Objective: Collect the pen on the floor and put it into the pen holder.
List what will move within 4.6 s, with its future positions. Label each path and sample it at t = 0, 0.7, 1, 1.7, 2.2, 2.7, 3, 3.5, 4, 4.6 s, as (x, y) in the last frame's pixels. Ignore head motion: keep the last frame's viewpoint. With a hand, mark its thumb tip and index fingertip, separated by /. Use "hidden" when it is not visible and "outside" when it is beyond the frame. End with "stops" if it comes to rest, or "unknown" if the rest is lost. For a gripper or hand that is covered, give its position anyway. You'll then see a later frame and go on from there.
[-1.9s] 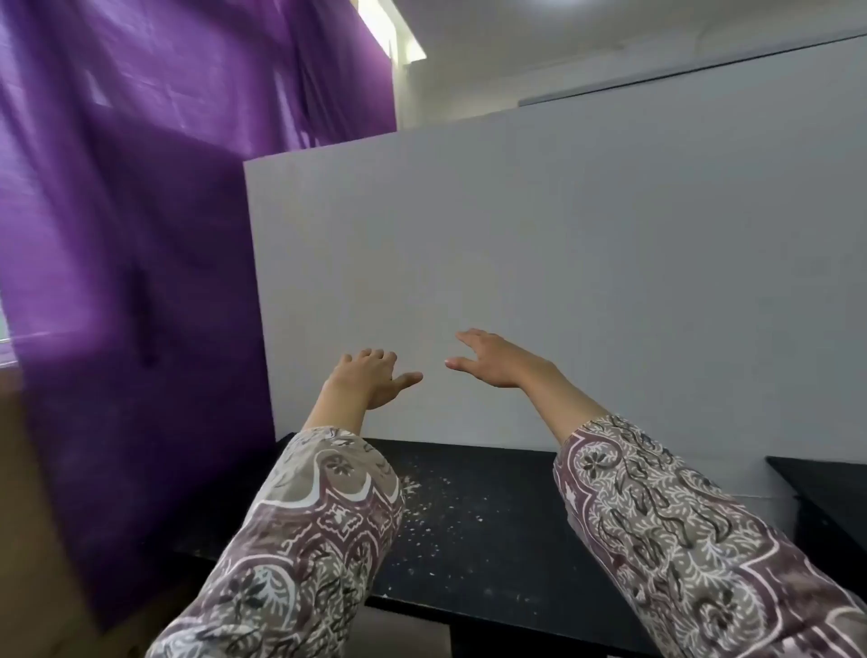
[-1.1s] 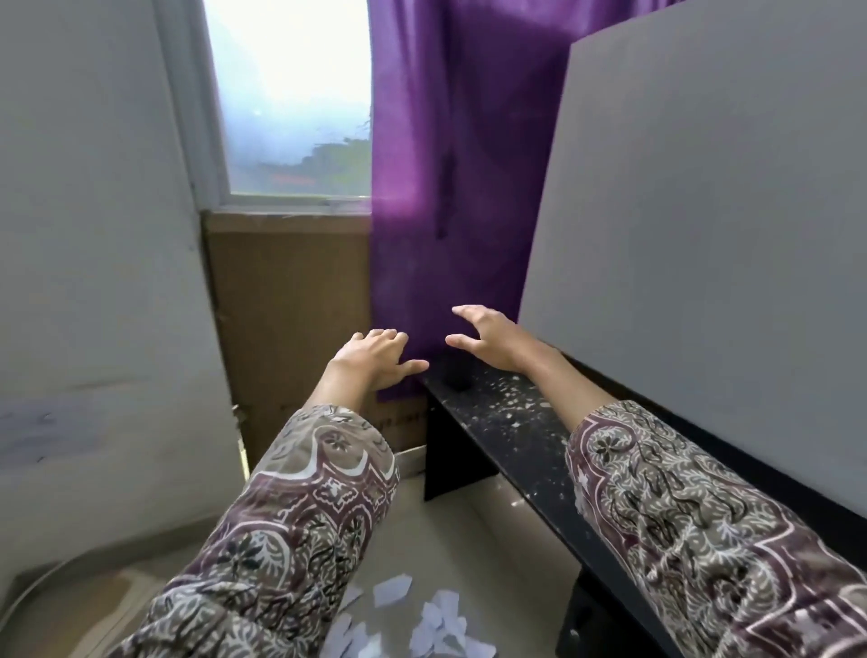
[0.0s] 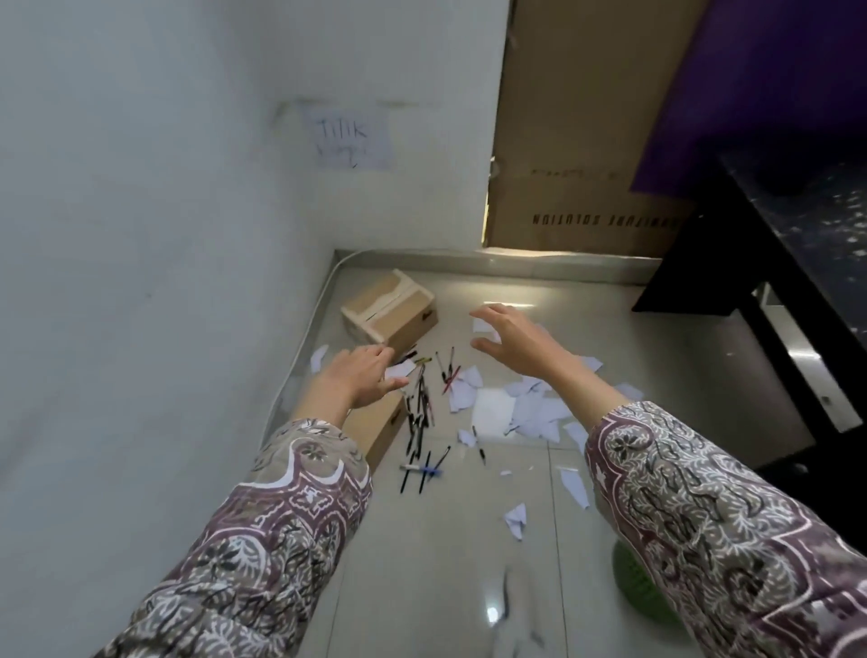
blue-capped pen: (423, 469) (423, 469) (423, 469) (431, 470) (434, 449) (424, 449) (422, 450) (410, 457) (417, 454) (419, 435)
clear pen with black grip: (480, 445) (480, 445) (480, 445) (480, 445) (478, 446) (472, 433) (437, 460) (433, 479) (438, 455) (445, 423)
clear pen with black grip: (439, 463) (439, 463) (439, 463) (439, 463) (439, 463) (439, 463) (439, 463) (431, 477) (437, 455) (445, 422)
slim black pen: (424, 472) (424, 472) (424, 472) (424, 472) (424, 472) (424, 472) (424, 472) (424, 472) (416, 470) (422, 448)
left hand: (408, 376)/(392, 355) (422, 406)/(414, 394) (424, 435)/(421, 423) (426, 472)/(426, 464) (438, 448)/(433, 451) (427, 443)/(426, 445) (424, 444)/(425, 448) (413, 452)/(413, 455) (419, 463)/(416, 460) (425, 430)/(423, 430)
right hand: (471, 340)/(469, 309) (454, 385)/(449, 374) (456, 417)/(451, 406) (463, 444)/(461, 438) (475, 447)/(482, 443) (473, 438)/(472, 441) (446, 455)/(441, 456) (441, 463)/(441, 464) (449, 441)/(445, 442) (460, 419)/(452, 418)

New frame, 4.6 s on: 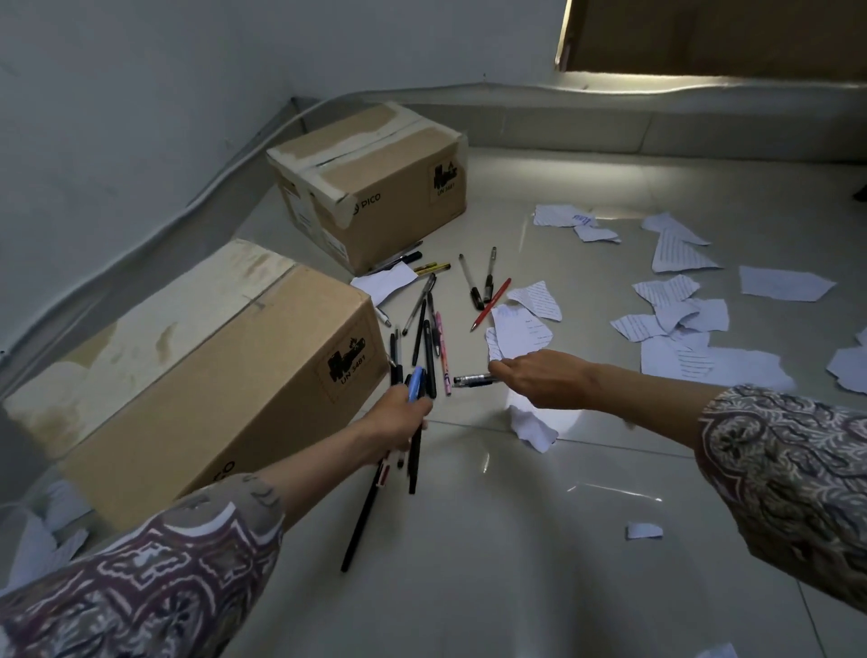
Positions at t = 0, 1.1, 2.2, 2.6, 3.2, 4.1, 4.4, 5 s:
clear pen with black grip: (478, 383) outside hidden hidden hidden hidden hidden hidden
slim black pen: (416, 441) outside hidden hidden hidden hidden hidden hidden
left hand: (427, 395)/(421, 397) outside unknown

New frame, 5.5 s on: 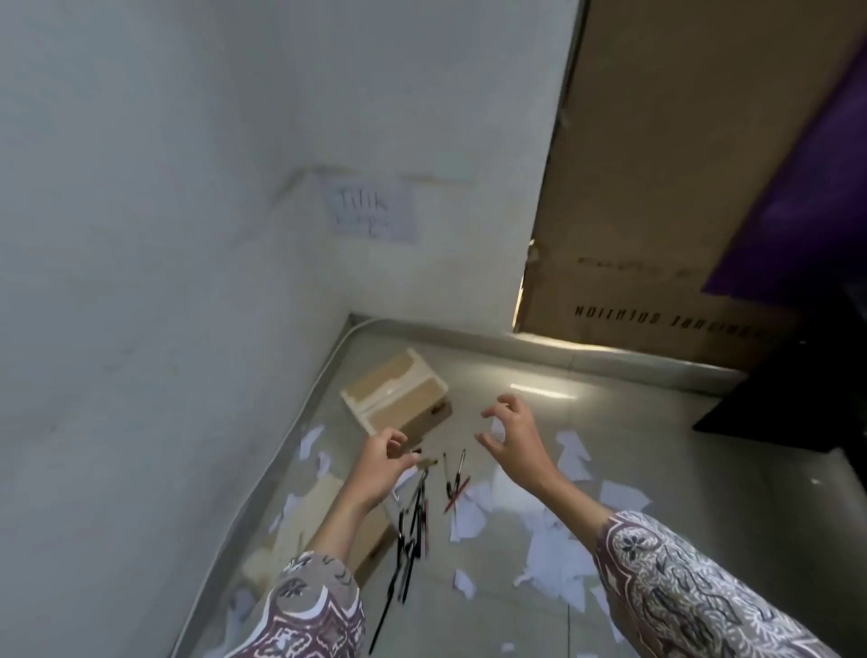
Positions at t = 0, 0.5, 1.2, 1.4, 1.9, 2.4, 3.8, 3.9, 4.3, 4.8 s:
long black pen: (385, 613) (385, 613) (385, 613) (385, 613) (391, 634) (403, 593) (382, 607) stops
black pen with clip: hidden hidden (397, 584) (397, 584) (397, 584) (403, 570) (382, 588) stops
left hand: (418, 452)/(409, 441) (397, 539)/(394, 534) (385, 597)/(378, 591) (390, 609)/(381, 605) (390, 604)/(386, 610) (400, 575)/(397, 578) (382, 581)/(379, 584) stops
right hand: (475, 429)/(481, 411) (443, 518)/(443, 503) (415, 558)/(414, 549) (415, 564)/(412, 556) (428, 580)/(425, 571) (429, 581)/(425, 571) (418, 586)/(418, 585) (418, 587)/(418, 586) (404, 582)/(397, 579) (399, 585)/(395, 585)

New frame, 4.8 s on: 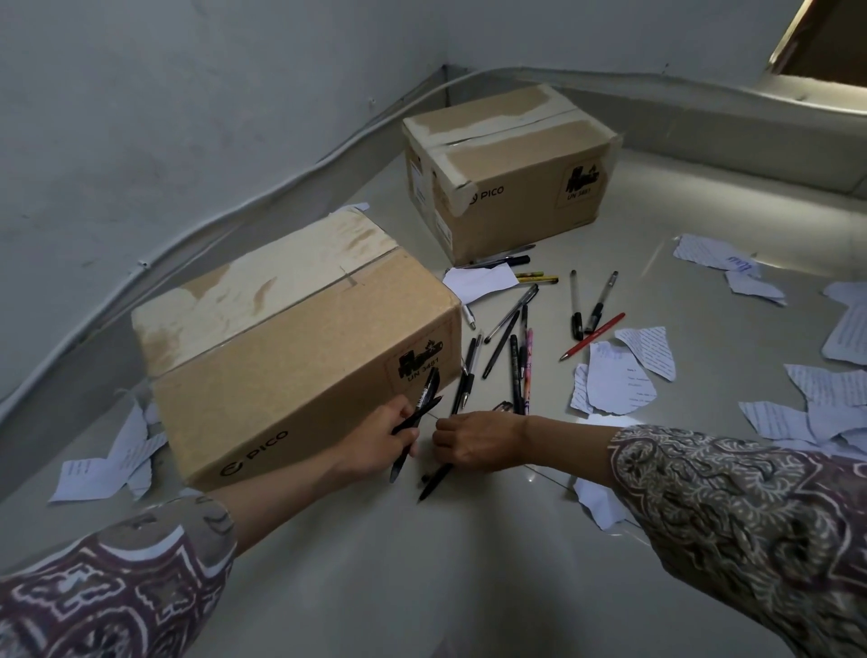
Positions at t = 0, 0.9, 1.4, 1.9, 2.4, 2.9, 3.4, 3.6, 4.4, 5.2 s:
long black pen: (409, 422) (540, 243) outside hidden hidden hidden hidden hidden hidden hidden
black pen with clip: (416, 423) (557, 229) outside hidden hidden hidden hidden hidden hidden hidden
pair of black and clear pens: (458, 456) (649, 232) outside hidden hidden hidden hidden hidden hidden hidden
left hand: (418, 424)/(417, 426) (553, 236)/(561, 252) outside unknown
right hand: (451, 444)/(441, 445) (629, 232)/(640, 234) outside unknown

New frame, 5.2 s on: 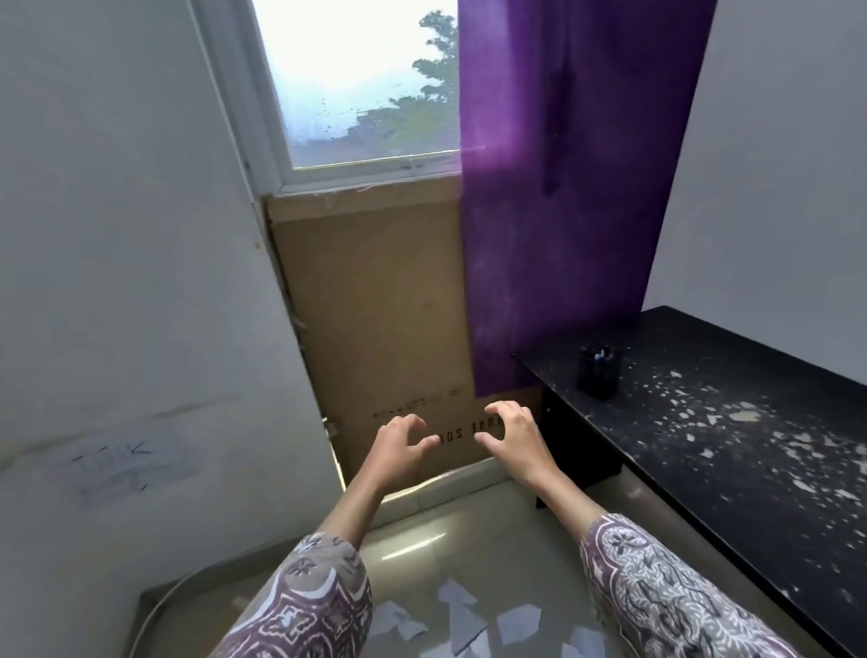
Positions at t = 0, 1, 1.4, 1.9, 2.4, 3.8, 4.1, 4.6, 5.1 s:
left hand: (436, 432)/(427, 426) outside outside outside outside outside outside outside outside
right hand: (477, 429)/(485, 407) outside/(319, 635) outside outside outside outside outside outside outside

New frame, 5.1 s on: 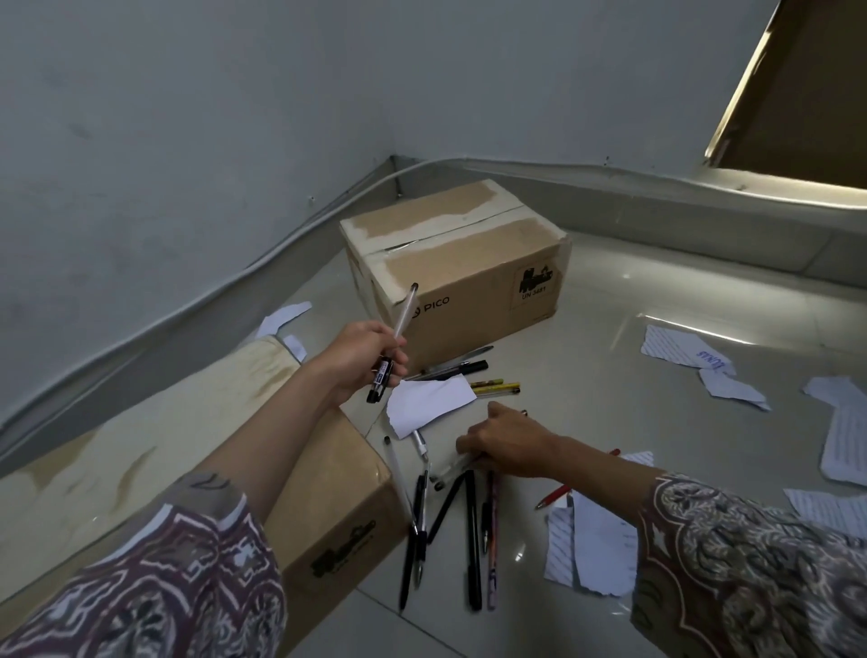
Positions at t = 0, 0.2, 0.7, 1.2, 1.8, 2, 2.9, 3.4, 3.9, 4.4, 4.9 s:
clear pen with black cap: (393, 343) (383, 352) (373, 356) (464, 331) (537, 298) (585, 242) hidden hidden hidden hidden hidden
clear pen with black grip: (474, 459) (459, 486) (466, 467) (526, 328) (653, 357) (760, 355) hidden hidden hidden hidden hidden
transparent ballpoint pen: (467, 464) (452, 497) (461, 463) (515, 332) (636, 365) (727, 373) hidden hidden hidden hidden hidden
thin black pen: (446, 507) (443, 510) (451, 468) (504, 353) (602, 303) (724, 157) hidden hidden hidden hidden hidden
left hand: (395, 342)/(403, 345) (384, 352)/(395, 356) (373, 362)/(382, 359) (489, 337)/(488, 343) (550, 301)/(567, 321) (599, 255)/(613, 262) unknown
right hand: (478, 452)/(473, 450) (458, 480)/(445, 481) (463, 445)/(450, 449) (486, 336)/(481, 342) (613, 328)/(638, 344) (697, 311)/(751, 333) unknown

